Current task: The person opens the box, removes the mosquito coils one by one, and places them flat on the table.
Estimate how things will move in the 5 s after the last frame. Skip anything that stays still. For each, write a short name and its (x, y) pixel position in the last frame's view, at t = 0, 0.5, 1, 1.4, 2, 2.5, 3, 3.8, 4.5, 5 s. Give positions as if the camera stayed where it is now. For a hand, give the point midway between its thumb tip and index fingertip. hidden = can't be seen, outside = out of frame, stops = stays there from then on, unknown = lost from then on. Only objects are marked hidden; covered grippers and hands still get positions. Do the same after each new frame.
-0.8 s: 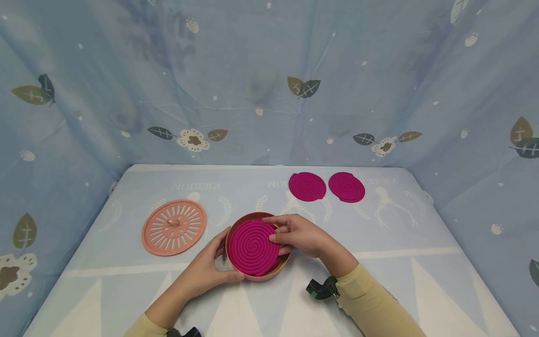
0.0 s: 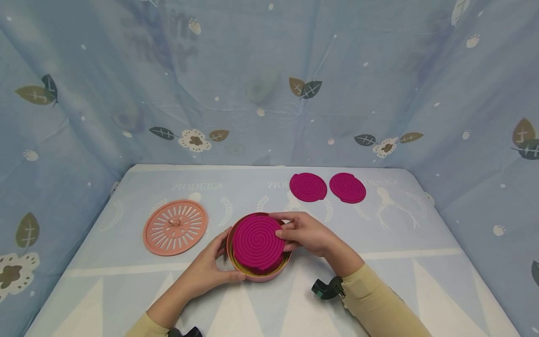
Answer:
magenta spiral mosquito coil: (259, 242) (264, 233) (277, 226) (286, 221) (303, 214) (315, 210) (329, 204) (350, 197) (371, 192) (382, 189)
right hand: (270, 227) (278, 220) (291, 214) (300, 212) (318, 206) (330, 203) (343, 199) (365, 196) (387, 192) (399, 190)

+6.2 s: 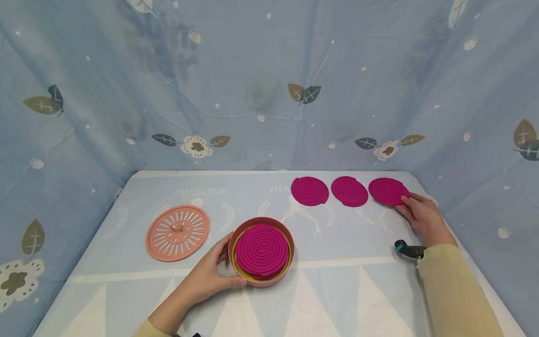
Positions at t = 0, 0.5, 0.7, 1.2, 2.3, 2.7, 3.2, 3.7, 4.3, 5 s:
right hand: (405, 195) (407, 194) (410, 195) (414, 196) (405, 188) (385, 186) (360, 187) (338, 191) (310, 194) (290, 206)

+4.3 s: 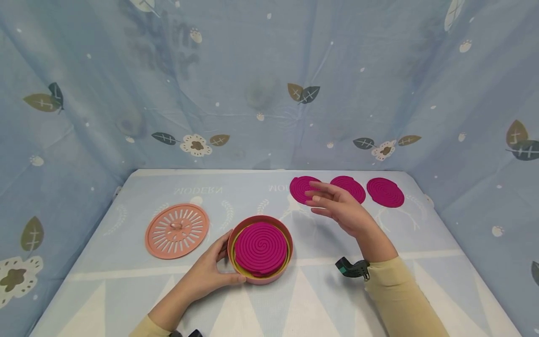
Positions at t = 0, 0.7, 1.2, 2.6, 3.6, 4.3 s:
right hand: (309, 193) (289, 204) (278, 215) (265, 225) (268, 219) (268, 219)

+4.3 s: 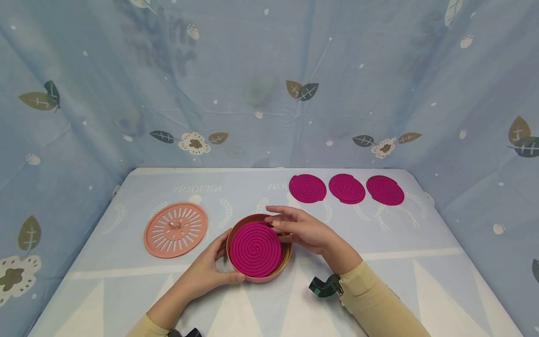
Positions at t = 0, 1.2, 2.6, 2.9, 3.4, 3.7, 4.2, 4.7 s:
magenta spiral mosquito coil: (256, 249) (256, 248) (260, 237) (263, 234) (273, 229) (282, 225) (293, 223) (308, 221)
right hand: (267, 218) (264, 231) (270, 223) (275, 222) (287, 218) (296, 216) (309, 215) (324, 215)

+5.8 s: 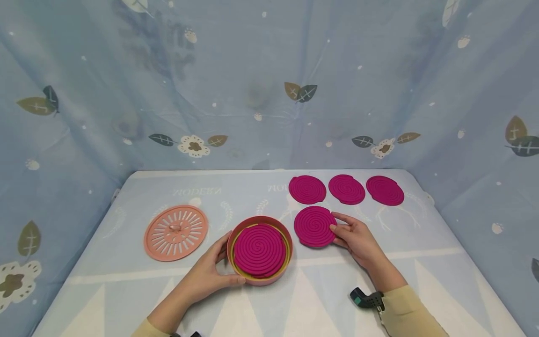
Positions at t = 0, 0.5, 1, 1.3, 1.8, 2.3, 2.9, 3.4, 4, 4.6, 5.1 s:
right hand: (330, 220) (329, 221) (334, 222) (340, 225) (343, 226) (343, 227) (345, 228) (346, 221) (309, 215) (270, 223) (257, 227)

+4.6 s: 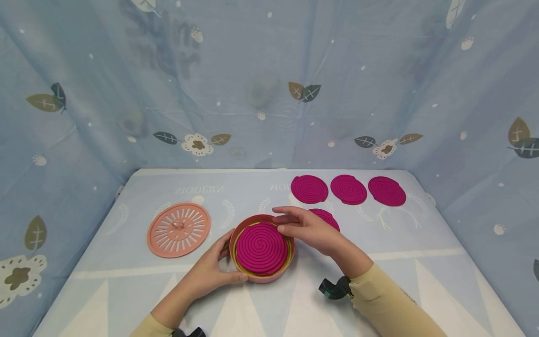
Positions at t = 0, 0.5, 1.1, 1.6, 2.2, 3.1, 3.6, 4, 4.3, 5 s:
magenta spiral mosquito coil: (261, 248) (260, 248) (259, 250) (260, 250) (261, 249) (263, 246) (273, 239) (284, 234) (296, 232) (322, 228)
right hand: (273, 221) (260, 225) (265, 218) (269, 220) (271, 233) (275, 231) (288, 225) (300, 221) (312, 220) (341, 220)

